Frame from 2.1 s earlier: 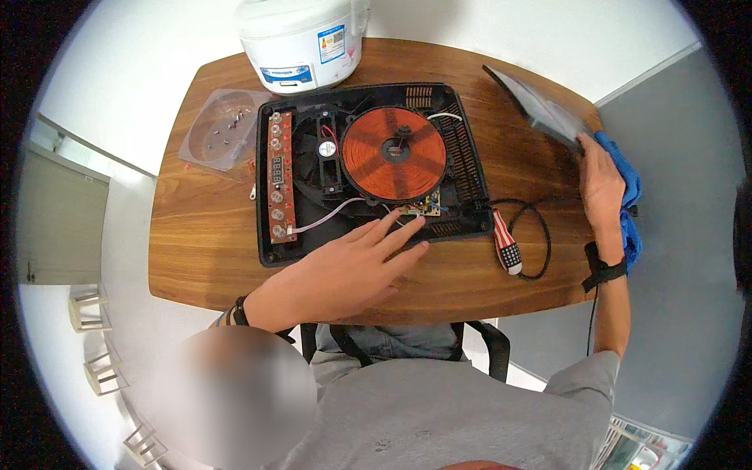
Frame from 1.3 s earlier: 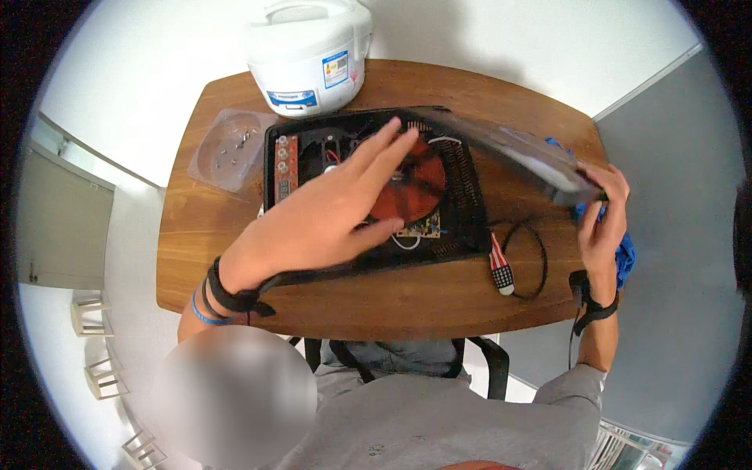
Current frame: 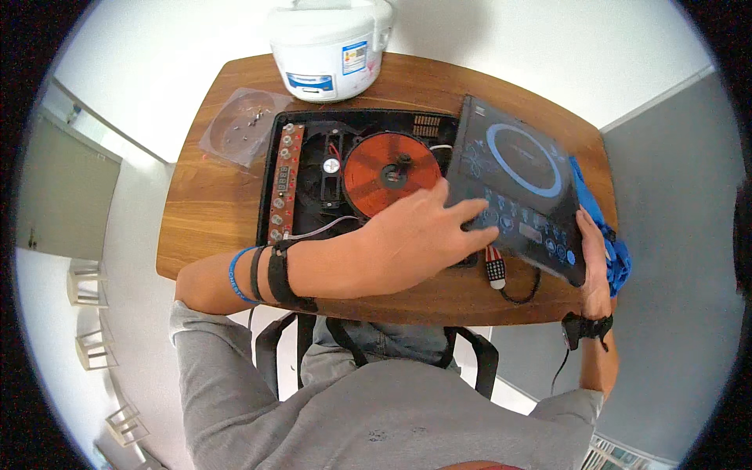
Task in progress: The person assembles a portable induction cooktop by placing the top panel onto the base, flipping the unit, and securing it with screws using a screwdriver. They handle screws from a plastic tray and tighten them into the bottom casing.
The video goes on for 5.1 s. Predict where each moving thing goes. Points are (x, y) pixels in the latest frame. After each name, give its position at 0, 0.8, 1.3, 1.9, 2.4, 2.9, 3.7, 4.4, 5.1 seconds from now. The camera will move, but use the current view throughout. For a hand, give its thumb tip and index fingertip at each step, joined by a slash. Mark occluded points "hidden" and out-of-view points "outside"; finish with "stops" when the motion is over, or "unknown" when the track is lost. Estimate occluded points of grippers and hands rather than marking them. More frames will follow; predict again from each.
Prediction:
black cooktop top panel with blue ring: (517, 188) (394, 191) (364, 198) (400, 211) (428, 187) (430, 149) (365, 193) (367, 194) (399, 191)
left hand: (447, 245)/(488, 227) (283, 151)/(293, 124) (252, 167)/(268, 162) (312, 127)/(323, 116) (312, 260)/(318, 198) (265, 247)/(268, 184) (273, 156)/(279, 117) (278, 168)/(281, 127) (309, 180)/(308, 151)
right hand: (577, 212)/(571, 203) (522, 161)/(508, 126) (477, 160)/(464, 135) (376, 132)/(354, 77) (392, 74)/(400, 76) (511, 39)/(499, 64) (476, 161)/(485, 139) (477, 162)/(487, 134) (503, 160)/(508, 137)

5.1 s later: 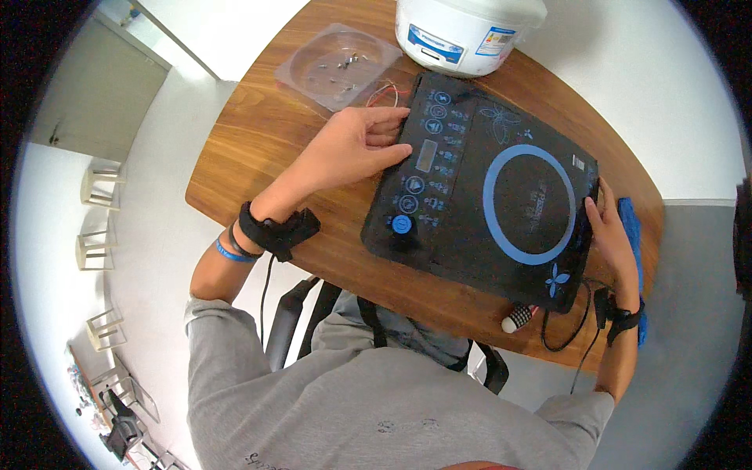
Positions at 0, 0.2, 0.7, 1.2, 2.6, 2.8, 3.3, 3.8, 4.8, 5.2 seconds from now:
black cooktop top panel with blue ring: (488, 194) (504, 190) (506, 194) (499, 192) (508, 191) (509, 186) (506, 193) (508, 193) (495, 194) (500, 192)
left hand: (406, 151)/(410, 117) (428, 150)/(436, 111) (419, 186)/(441, 124) (415, 172)/(430, 120) (423, 113)/(442, 75) (425, 109)/(442, 74) (434, 101)/(455, 72) (399, 243)/(446, 193) (401, 228)/(449, 214) (405, 226)/(455, 213)
right hand: (586, 199)/(595, 177) (598, 202)/(605, 182) (596, 207)/(605, 186) (593, 204)/(601, 183) (566, 219)/(592, 157) (567, 217)/(596, 156) (577, 200)/(592, 159) (539, 304)/(546, 252) (543, 287)/(528, 252) (542, 284)/(532, 247)

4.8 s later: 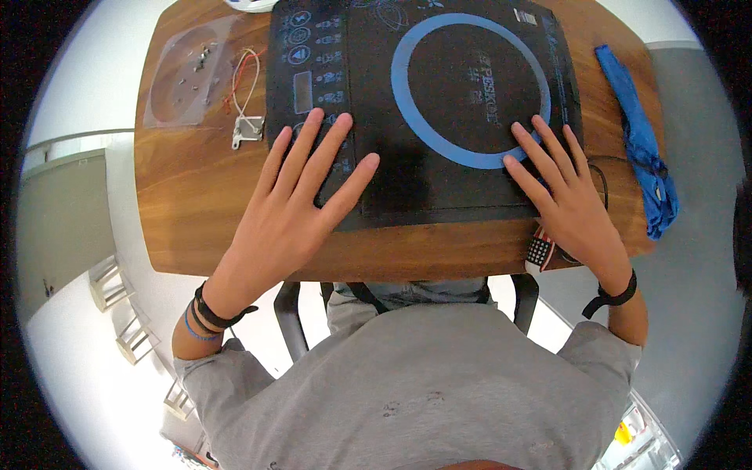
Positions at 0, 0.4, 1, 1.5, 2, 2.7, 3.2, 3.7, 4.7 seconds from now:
black cooktop top panel with blue ring: (423, 103) (426, 99) (428, 94) (428, 99) (423, 97) (445, 93) (439, 38) (449, 39) (502, 67)
left hand: (325, 201)/(371, 157) (327, 198)/(375, 155) (310, 200)/(365, 155) (305, 207)/(348, 170) (314, 226)/(349, 175) (179, 179)/(156, 151) (425, 229)/(469, 171) (472, 106)/(480, 65) (457, 100)/(493, 76)
right hand: (540, 192)/(502, 157) (538, 189)/(505, 150) (549, 186)/(510, 151) (571, 183)/(540, 152) (562, 205)/(545, 150) (621, 174)/(627, 136) (653, 165)/(653, 116) (649, 154)/(646, 112) (636, 177)/(648, 123)

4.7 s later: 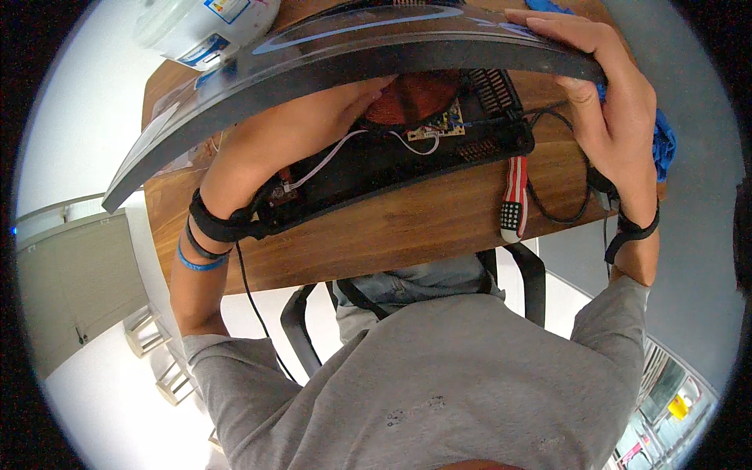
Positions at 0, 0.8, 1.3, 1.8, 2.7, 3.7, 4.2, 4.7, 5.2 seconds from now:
black cooktop top panel with blue ring: (347, 45) (350, 57) (348, 60) (348, 62) (347, 110) (350, 111) (352, 106) (358, 106) (350, 104)
left hand: (375, 91)/(403, 59) (383, 89)/(395, 60) (373, 118)/(387, 80) (357, 123)/(379, 78) (234, 226)/(223, 181) (272, 250)/(285, 223) (255, 218)/(213, 156) (256, 226)/(235, 161) (268, 210)/(244, 144)
right hand: (536, 73)/(539, 20) (553, 76)/(533, 32) (551, 75)/(532, 33) (549, 79)/(531, 34) (529, 139)/(520, 74) (519, 168)/(507, 108) (516, 129)/(506, 66) (494, 111)/(479, 64) (519, 113)/(493, 69)

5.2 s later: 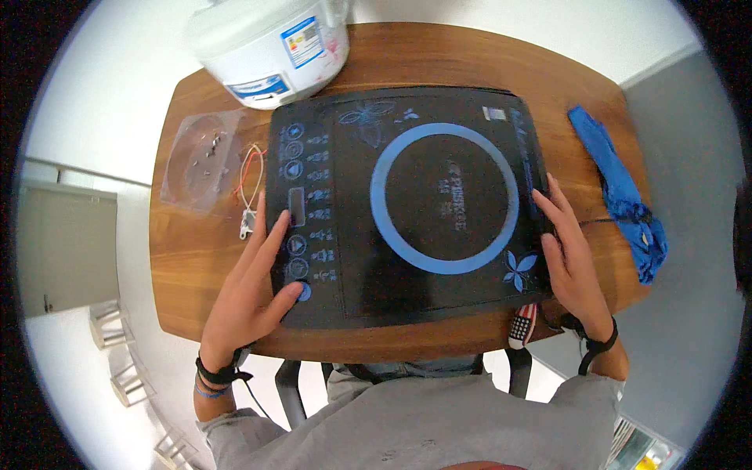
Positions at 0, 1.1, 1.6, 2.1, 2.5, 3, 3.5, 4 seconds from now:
black cooktop top panel with blue ring: (405, 204) (412, 192) (413, 189) (416, 192) (420, 194) (422, 191) (435, 203) (450, 115)
left hand: (296, 286)/(284, 212) (315, 271)/(305, 198) (308, 178)/(304, 121) (311, 184)/(307, 126) (291, 200)/(307, 151) (284, 244)/(313, 200) (287, 259)/(309, 226) (262, 212)/(254, 163)
right hand: (547, 237)/(536, 193) (550, 217)/(541, 172) (541, 180)/(522, 128) (520, 157)/(506, 108) (553, 163)/(521, 121) (542, 194)/(516, 159) (576, 205)/(558, 172) (584, 183)/(582, 155)

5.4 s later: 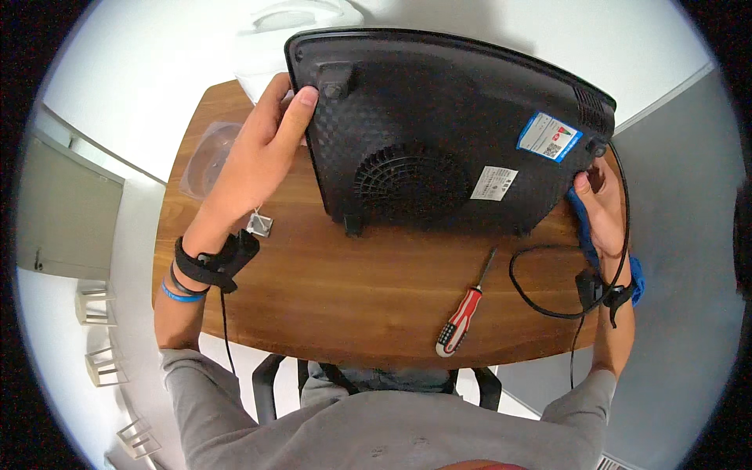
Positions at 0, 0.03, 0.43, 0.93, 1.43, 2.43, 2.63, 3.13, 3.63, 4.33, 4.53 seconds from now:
black cooktop top panel with blue ring: (458, 38) (460, 31) (444, 69) hidden hidden hidden hidden hidden hidden hidden hidden
black cooktop base with copper coil: (449, 141) (451, 135) (443, 168) (440, 185) (435, 185) (431, 191) (429, 193) (431, 193) (432, 201) (441, 206) (443, 207)
black power cord: (564, 315) (564, 315) (564, 315) (564, 315) (564, 315) (564, 315) (559, 199) (595, 187) (577, 203) stops
left hand: (310, 92)/(309, 103) (314, 85)/(314, 99) (347, 97)/(347, 117) (365, 144)/(350, 141) (345, 168)/(348, 122) (356, 243)/(375, 179) (353, 240)/(372, 178) (342, 251)/(369, 181) (326, 252)/(366, 189) (320, 257)/(368, 194) (326, 258)/(372, 197)
right hand: (575, 173)/(570, 148) (575, 170)/(569, 147) (561, 148)/(550, 151) (537, 149)/(533, 160) (542, 205)/(538, 165) (529, 258)/(530, 193) (528, 249)/(535, 202) (564, 216)/(573, 209) (537, 262)/(537, 211) (533, 257)/(509, 208) (534, 251)/(511, 205)

